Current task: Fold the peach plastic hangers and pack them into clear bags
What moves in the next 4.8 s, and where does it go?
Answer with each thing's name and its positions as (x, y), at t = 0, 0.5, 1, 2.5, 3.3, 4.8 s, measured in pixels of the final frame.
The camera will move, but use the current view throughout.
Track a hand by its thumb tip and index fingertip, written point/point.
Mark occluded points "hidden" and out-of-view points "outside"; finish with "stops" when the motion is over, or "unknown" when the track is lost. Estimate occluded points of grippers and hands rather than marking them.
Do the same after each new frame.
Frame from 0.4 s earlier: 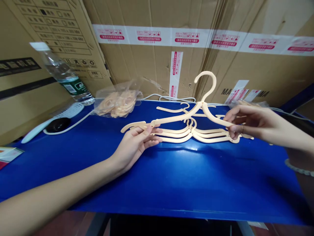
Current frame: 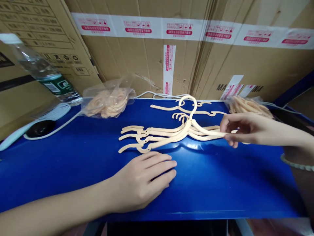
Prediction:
peach folding hanger: (189, 127) (189, 141) (189, 136) (189, 133) stops
peach hanger end piece: (134, 147) (134, 139) (135, 137) (138, 132) stops
left hand: (164, 182)/(182, 179) (168, 183)/(175, 169) (166, 178)/(175, 160) (164, 167)/(163, 174) (161, 159)/(156, 166) (163, 160)/(171, 153)
right hand: (225, 139)/(227, 137) (225, 146)/(222, 147) (221, 141)/(223, 142) (216, 162)/(223, 163) (197, 159)/(206, 162) (205, 103)/(201, 103)

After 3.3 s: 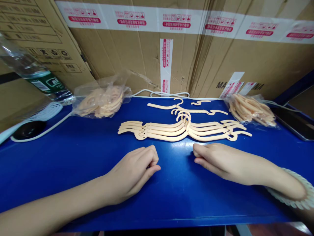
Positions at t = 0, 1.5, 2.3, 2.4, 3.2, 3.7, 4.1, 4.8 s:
peach folding hanger: (177, 106) (177, 106) (177, 106) (177, 106) (178, 106) (183, 95) (203, 114) (194, 125)
peach hanger end piece: (200, 102) (202, 103) (196, 103) (183, 115) (125, 133) (113, 124) (121, 123) (123, 125)
left hand: (157, 162)/(151, 170) (159, 163)/(168, 156) (162, 161)/(168, 154) (163, 161)/(170, 149) (149, 138)/(146, 138) (141, 128)/(136, 128) (141, 128)/(133, 132) (142, 132)/(135, 134)
right hand: (195, 161)/(205, 165) (205, 101)/(200, 101) (200, 100)/(197, 100) (195, 115)/(194, 112) (198, 109)/(194, 108) (208, 105)/(213, 104) (218, 128)/(214, 123) (215, 132)/(211, 129)

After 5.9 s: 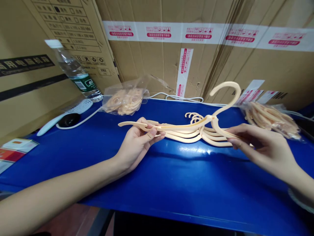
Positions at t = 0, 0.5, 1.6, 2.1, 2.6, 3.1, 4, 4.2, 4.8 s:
peach folding hanger: (201, 136) (201, 136) (200, 129) (195, 118) (195, 117) (195, 114) stops
peach folding hanger: (212, 119) (203, 131) (199, 133) (194, 120) stops
stack of peach hangers: (199, 130) (199, 130) (199, 123) (194, 113) (194, 113) (194, 110) stops
peach hanger end piece: (151, 131) (151, 131) (151, 127) (151, 115) (151, 114) stops
peach hanger end piece: (136, 125) (148, 143) (146, 131) (147, 119) (148, 117) (151, 116) stops
left hand: (162, 127)/(151, 129) (181, 188)/(188, 169) (178, 169)/(177, 137) (178, 144)/(174, 123) (178, 143)/(175, 121) (178, 154)/(185, 136) (170, 136)/(173, 136) (169, 135)/(172, 135) (169, 132)/(171, 133)
right hand: (229, 140)/(225, 134) (230, 147)/(234, 147) (207, 141)/(206, 123) (201, 125)/(201, 113) (203, 124)/(204, 111) (218, 131)/(214, 122) (224, 129)/(216, 124) (225, 129)/(218, 123) (227, 128)/(220, 120)

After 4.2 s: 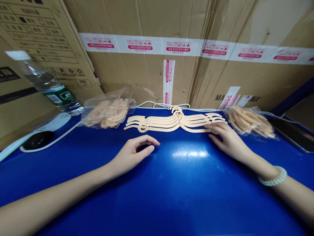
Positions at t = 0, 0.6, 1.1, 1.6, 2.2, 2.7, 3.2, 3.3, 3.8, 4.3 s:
peach folding hanger: (180, 126) (180, 126) (180, 126) (180, 126) (180, 126) (180, 124) (193, 106) (194, 106) (180, 121) (175, 125)
peach hanger end piece: (136, 127) (136, 127) (136, 127) (136, 127) (136, 127) (136, 127) (136, 119) (137, 118) (148, 125) (149, 137)
left hand: (155, 146)/(159, 146) (154, 144)/(157, 144) (154, 144)/(157, 144) (154, 144)/(157, 144) (154, 145)/(157, 145) (153, 144)/(156, 140) (152, 138)/(153, 127) (151, 137)/(150, 123) (156, 145)/(154, 124) (154, 141)/(158, 132)
right hand: (210, 134)/(203, 128) (212, 132)/(205, 125) (211, 133)/(204, 127) (211, 133)/(205, 128) (210, 133)/(204, 129) (211, 132)/(209, 132) (222, 124)/(219, 121) (223, 124)/(219, 120) (218, 133)/(208, 130) (217, 136)/(205, 134)

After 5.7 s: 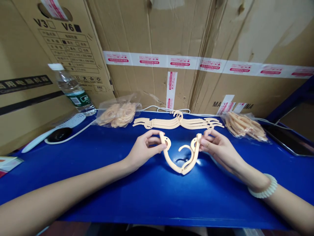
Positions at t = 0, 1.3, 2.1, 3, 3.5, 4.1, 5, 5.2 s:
peach folding hanger: (180, 125) (180, 125) (180, 125) (180, 125) (180, 125) (183, 125) (188, 116) (183, 121)
peach folding hanger: (183, 161) (179, 154) (177, 152) (176, 148) stops
peach hanger end piece: (143, 124) (143, 124) (143, 124) (143, 124) (143, 124) (145, 125) (145, 121) (151, 119)
left hand: (169, 145)/(164, 135) (172, 164)/(181, 144) (167, 159)/(173, 154) (159, 145)/(164, 141) (160, 147)/(164, 147) (159, 146)/(165, 141) (153, 131)/(148, 119) (157, 137)/(153, 119)
right hand: (200, 139)/(205, 138) (189, 160)/(178, 148) (190, 159)/(180, 154) (202, 142)/(195, 134) (202, 141)/(201, 126) (206, 135)/(205, 136) (210, 132)/(208, 129) (208, 135)/(205, 133)

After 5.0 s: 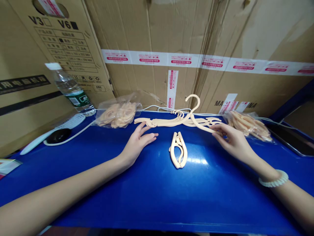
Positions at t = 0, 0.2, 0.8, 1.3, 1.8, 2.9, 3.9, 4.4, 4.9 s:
peach folding hanger: (190, 116) (185, 121) (179, 126) (181, 124) (180, 167) (184, 155) (195, 151) (193, 151) (192, 148)
peach hanger end piece: (145, 121) (152, 119) (152, 138) (154, 135) (171, 144) hidden hidden hidden hidden
left hand: (154, 131)/(148, 119) (158, 138)/(153, 119) (159, 139)/(162, 132) (162, 138)/(161, 128) (171, 148)/(167, 144) (174, 161)/(179, 151) (172, 176)/(184, 166) (172, 176)/(181, 165) (171, 173)/(180, 162)
right hand: (213, 133)/(210, 129) (211, 136)/(208, 133) (218, 136)/(206, 131) (211, 135)/(208, 125) (200, 148)/(204, 144) (196, 169)/(183, 154) (198, 171)/(190, 145) (197, 168)/(189, 145) (194, 163)/(188, 143)

